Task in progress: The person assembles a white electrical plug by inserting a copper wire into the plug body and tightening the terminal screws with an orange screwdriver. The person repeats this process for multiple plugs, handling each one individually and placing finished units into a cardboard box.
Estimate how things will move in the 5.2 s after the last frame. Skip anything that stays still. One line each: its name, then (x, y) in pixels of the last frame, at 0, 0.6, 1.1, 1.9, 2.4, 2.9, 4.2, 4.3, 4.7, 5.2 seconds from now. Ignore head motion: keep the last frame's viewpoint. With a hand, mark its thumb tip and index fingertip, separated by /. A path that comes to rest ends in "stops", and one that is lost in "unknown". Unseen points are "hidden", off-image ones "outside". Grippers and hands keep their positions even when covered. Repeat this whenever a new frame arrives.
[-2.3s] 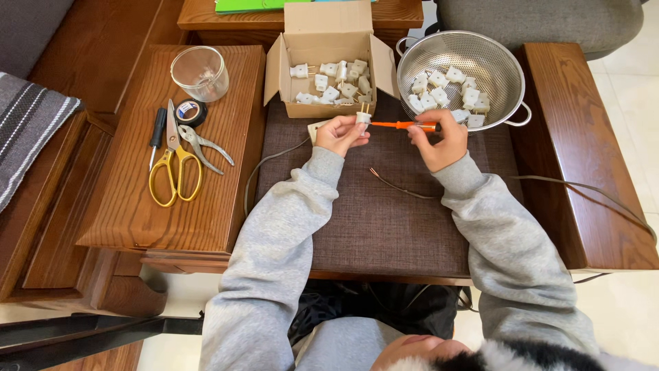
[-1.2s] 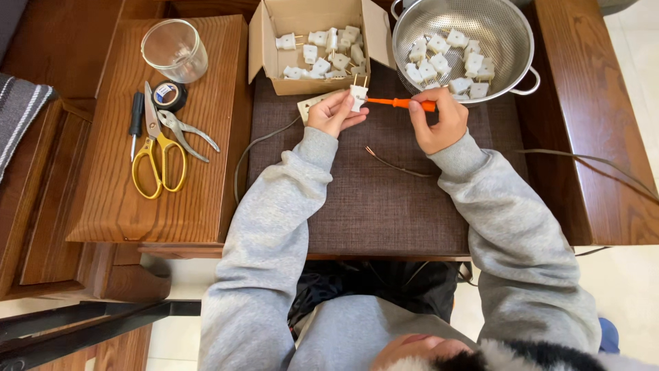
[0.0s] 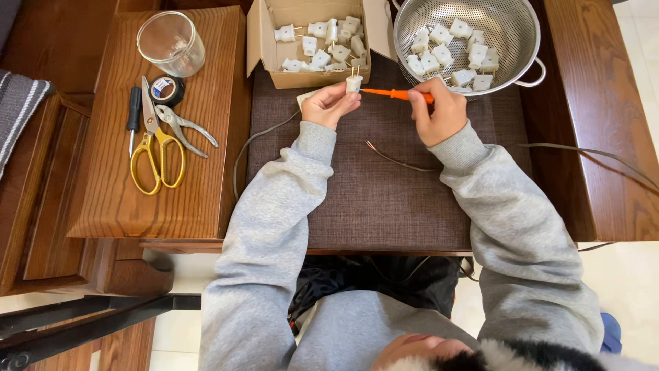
orange screwdriver: (397, 94) (396, 93) (403, 92) (421, 81) (402, 97) (398, 100) (395, 95) (397, 96) (398, 94) (393, 103)
white plug body half: (353, 85) (353, 86) (360, 89) (373, 109) (359, 92) (360, 91) stops
left hand: (357, 95)/(349, 83) (355, 93)/(348, 86) (360, 99)/(357, 88) (373, 115)/(369, 111) (354, 93)/(355, 85) (363, 98)/(357, 88) (355, 92)/(350, 82) stops
right hand: (411, 91)/(412, 96) (402, 96)/(401, 94) (414, 92)/(417, 86) (440, 80)/(440, 83) (418, 94)/(417, 96) (407, 100)/(411, 100) (397, 101)/(403, 91) (404, 97)/(406, 93) (403, 95)/(408, 92) (394, 108)/(395, 105)

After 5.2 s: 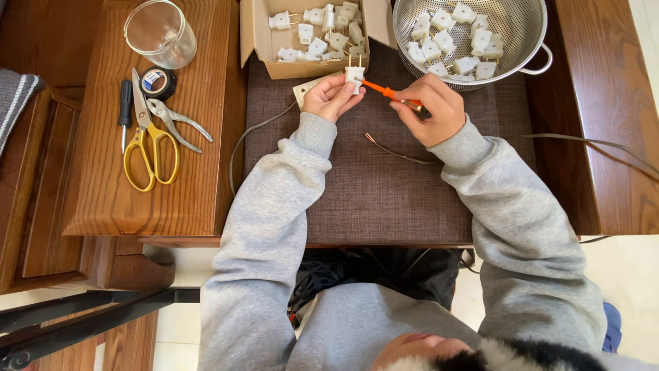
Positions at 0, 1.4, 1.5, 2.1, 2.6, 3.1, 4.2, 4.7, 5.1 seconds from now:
orange screwdriver: (391, 94) (395, 87) (401, 86) (401, 85) (403, 85) (418, 77) (402, 91) (424, 80) (406, 100)
white plug body half: (354, 77) (353, 75) (357, 77) (360, 79) (356, 76) (356, 78) (360, 81) (368, 107) (368, 109)
left hand: (353, 83)/(351, 75) (357, 87)/(347, 76) (361, 89)/(351, 78) (362, 93)/(356, 79) (360, 91)/(353, 75) (352, 85)/(354, 72) (359, 90)/(358, 80) (370, 116)/(370, 101) (368, 117)/(372, 96)
right hand: (393, 99)/(394, 96) (397, 91)/(399, 86) (406, 87)/(406, 83) (408, 86)/(409, 82) (422, 82)/(416, 76) (436, 78)/(441, 74) (414, 88)/(420, 90) (438, 79)/(442, 82) (418, 90)/(420, 95)

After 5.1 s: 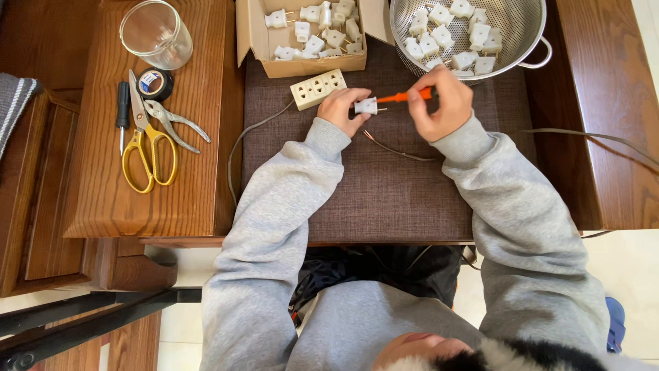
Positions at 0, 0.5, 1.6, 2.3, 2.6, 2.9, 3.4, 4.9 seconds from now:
orange screwdriver: (404, 97) (397, 101) (404, 89) (406, 89) (405, 89) (403, 88) (402, 86) (415, 83)
white plug body half: (367, 106) (369, 104) (365, 88) stops
left hand: (367, 114)/(370, 93) (370, 114)/(377, 98) (360, 90)/(364, 83) (360, 86)/(364, 81) (361, 88)/(364, 82) (361, 91)/(363, 84) (357, 90)/(357, 85) (357, 88)/(361, 78)
right hand: (415, 87)/(418, 91) (400, 92)/(411, 95) (417, 85)/(426, 86) (411, 85)/(425, 87) (409, 85)/(424, 86) (413, 84)/(417, 77) (415, 78)/(422, 71) (430, 79)/(437, 80)

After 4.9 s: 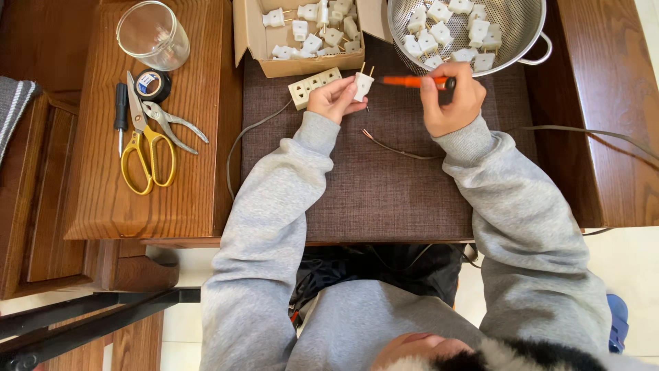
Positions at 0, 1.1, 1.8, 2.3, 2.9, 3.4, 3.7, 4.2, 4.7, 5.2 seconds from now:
orange screwdriver: (414, 81) (398, 103) (392, 113) (397, 115) (393, 78) stops
white plug body half: (362, 86) (374, 95) (374, 93) (374, 95) (346, 74) (365, 89) (374, 105) (382, 93) (395, 90) (395, 88)
white plug cover half: hidden hidden hidden hidden hidden hidden hidden (364, 96) (345, 102) (350, 105)
brass plug pin: hidden hidden hidden hidden (351, 57) (364, 72) (372, 83) (377, 76) (387, 74) (390, 82)
left hand: (356, 86)/(360, 76) (371, 103)/(371, 85) (372, 102)/(370, 84) (372, 101)/(370, 87) (346, 80)/(338, 57) (363, 91)/(356, 81) (374, 99)/(371, 83) (362, 86)/(366, 75) (352, 95)/(357, 93) (347, 103)/(357, 93)
right hand: (428, 77)/(436, 78) (391, 103)/(405, 101) (382, 116)/(396, 114) (389, 121)/(402, 119) (390, 89)/(398, 85) (371, 113)/(380, 68) (369, 118)/(372, 90) (379, 107)/(382, 74) (394, 96)/(388, 78) (401, 84)/(389, 62)

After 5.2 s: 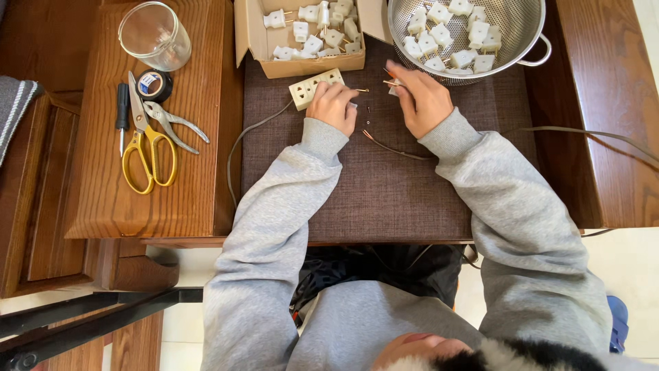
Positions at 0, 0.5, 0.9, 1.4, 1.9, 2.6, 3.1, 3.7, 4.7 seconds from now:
white plug body half: (395, 89) (378, 104) (376, 106) (374, 97) (387, 89) stops
brass plug pin: (390, 82) (385, 96) (382, 98) (380, 106) (378, 108) (375, 111) hidden hidden (346, 76)
left hand: (347, 104)/(357, 94) (376, 103)/(376, 94) (372, 102)/(372, 100) (368, 95)/(369, 92) (356, 87)/(362, 82) (376, 108)/(382, 102) (346, 78)/(347, 70) (344, 77)/(347, 71) (346, 81)/(349, 68)
right hand: (401, 85)/(390, 63) (385, 98)/(386, 90) (382, 99)/(383, 99) (381, 109)/(382, 107) (393, 95)/(397, 92) (376, 113)/(383, 110) (407, 94)/(417, 93) (416, 79)/(412, 68) (413, 82)/(406, 78)

